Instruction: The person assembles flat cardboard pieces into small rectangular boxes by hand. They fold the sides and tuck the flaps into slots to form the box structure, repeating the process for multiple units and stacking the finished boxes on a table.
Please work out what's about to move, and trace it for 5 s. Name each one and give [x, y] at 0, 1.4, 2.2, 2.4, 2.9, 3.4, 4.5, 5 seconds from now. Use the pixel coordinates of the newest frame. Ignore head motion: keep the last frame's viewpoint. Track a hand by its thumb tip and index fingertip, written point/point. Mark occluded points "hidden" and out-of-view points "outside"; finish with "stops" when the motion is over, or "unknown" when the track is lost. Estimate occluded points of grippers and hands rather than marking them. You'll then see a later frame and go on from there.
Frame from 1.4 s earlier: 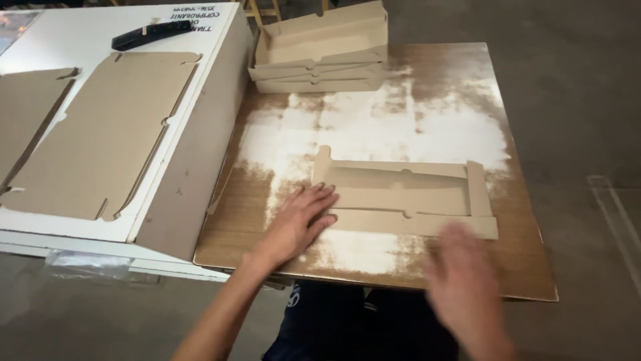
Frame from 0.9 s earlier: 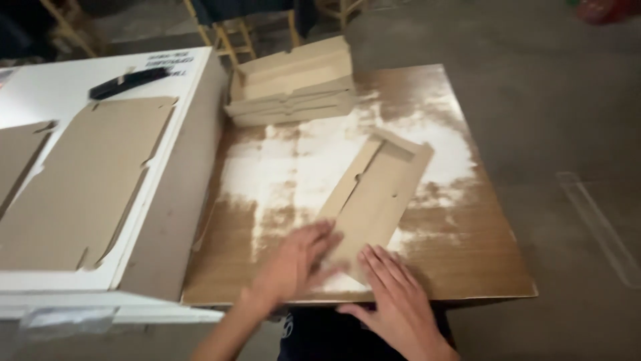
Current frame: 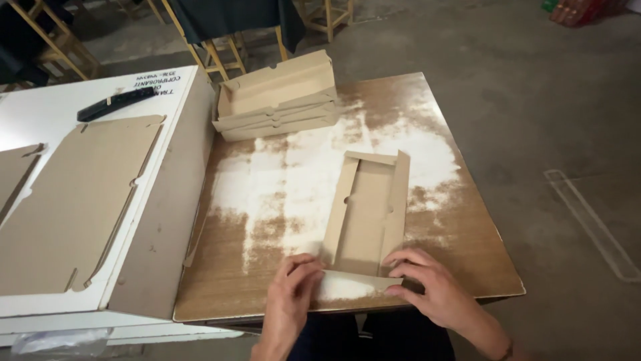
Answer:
brown cardboard box: [368, 216] [403, 229] [380, 206] [371, 211] [353, 212] [394, 224] [365, 218] [274, 57]
left hand: [323, 279]/[323, 264] [342, 298]/[364, 283] [387, 280]/[385, 272] [382, 304]/[391, 285] [400, 265]/[399, 262] [338, 295]/[340, 282] [311, 275]/[301, 262] [216, 109]/[217, 109]
right hand: [390, 293]/[394, 281] [481, 220]/[482, 215] [410, 278]/[409, 256] [441, 259]/[435, 244] [422, 283]/[420, 263] [471, 236]/[465, 221] [421, 251]/[427, 222] [339, 100]/[338, 93]

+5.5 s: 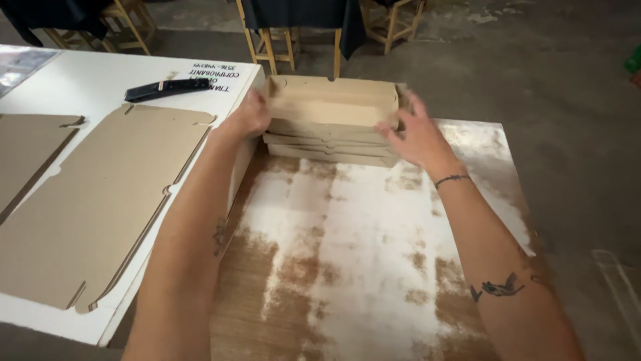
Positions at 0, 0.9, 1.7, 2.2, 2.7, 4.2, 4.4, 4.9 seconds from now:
brown cardboard box: [334, 107] [353, 158] stops
brown cardboard box: [105, 199] [87, 170] [96, 171] [253, 164] [414, 288] [465, 298] [468, 293] [475, 293]
left hand: [263, 108]/[259, 100] [174, 135]/[151, 145] [173, 137]/[167, 141] [252, 211]/[260, 176] [399, 339]/[398, 327] [357, 294]/[355, 277] [367, 292]/[363, 268] [372, 285]/[364, 280]
right hand: [384, 124]/[400, 119] [471, 242]/[466, 214] [476, 293]/[469, 257] [475, 332]/[475, 300] [477, 353]/[467, 334] outside/[482, 324] outside/[489, 328] outside/[502, 335]

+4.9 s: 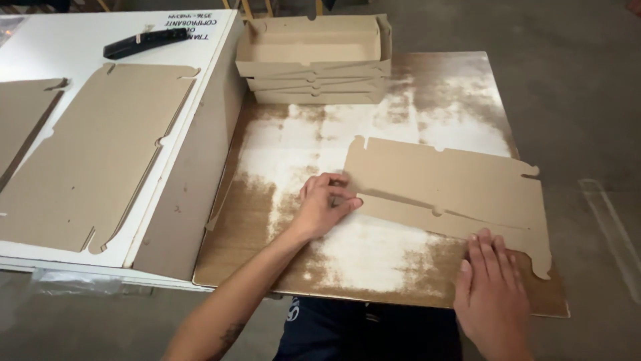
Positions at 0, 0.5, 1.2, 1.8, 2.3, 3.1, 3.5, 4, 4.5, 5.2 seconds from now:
brown cardboard box: [446, 195] [438, 195] [425, 185] [395, 181] [396, 183] [397, 193] [369, 232] [376, 211] [377, 207] [417, 214]
left hand: [360, 206]/[352, 204] [356, 210]/[355, 187] [375, 253]/[379, 225] [378, 255]/[389, 240] [364, 244]/[352, 220] [379, 242]/[376, 220] [385, 293]/[398, 268] [381, 263]/[397, 244] [320, 220]/[312, 200] [348, 243]/[351, 213]
right hand: [465, 265]/[474, 238] [467, 265]/[469, 239] [366, 285]/[394, 238] [408, 260]/[411, 246] [404, 287]/[412, 256] [354, 298]/[375, 248] [453, 284]/[450, 267] [445, 265]/[441, 247] [439, 271]/[441, 242] [441, 269]/[452, 250]

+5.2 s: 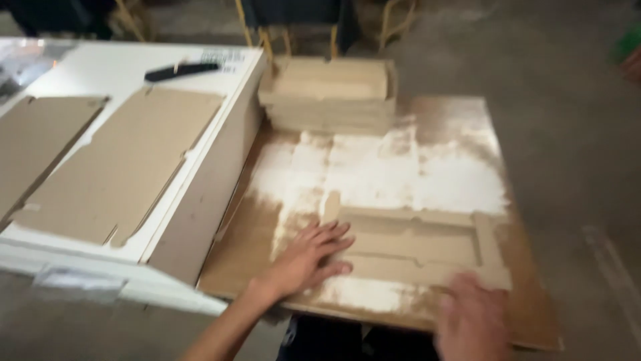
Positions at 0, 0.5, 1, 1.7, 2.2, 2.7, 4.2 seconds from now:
brown cardboard box: [416, 244] [409, 224] [377, 239] [409, 216] [391, 230] [363, 233] [395, 207]
left hand: [348, 269]/[352, 240] [350, 261]/[353, 239] [345, 313]/[349, 295] [347, 262]/[348, 252] [403, 291]/[405, 269] [403, 294]/[403, 279] [390, 272]/[387, 267]
right hand: [440, 301]/[450, 283] [353, 299]/[365, 267] [392, 323]/[402, 294] [403, 288]/[418, 276] [408, 314]/[418, 308] [426, 292]/[433, 268] [411, 296]/[413, 282]

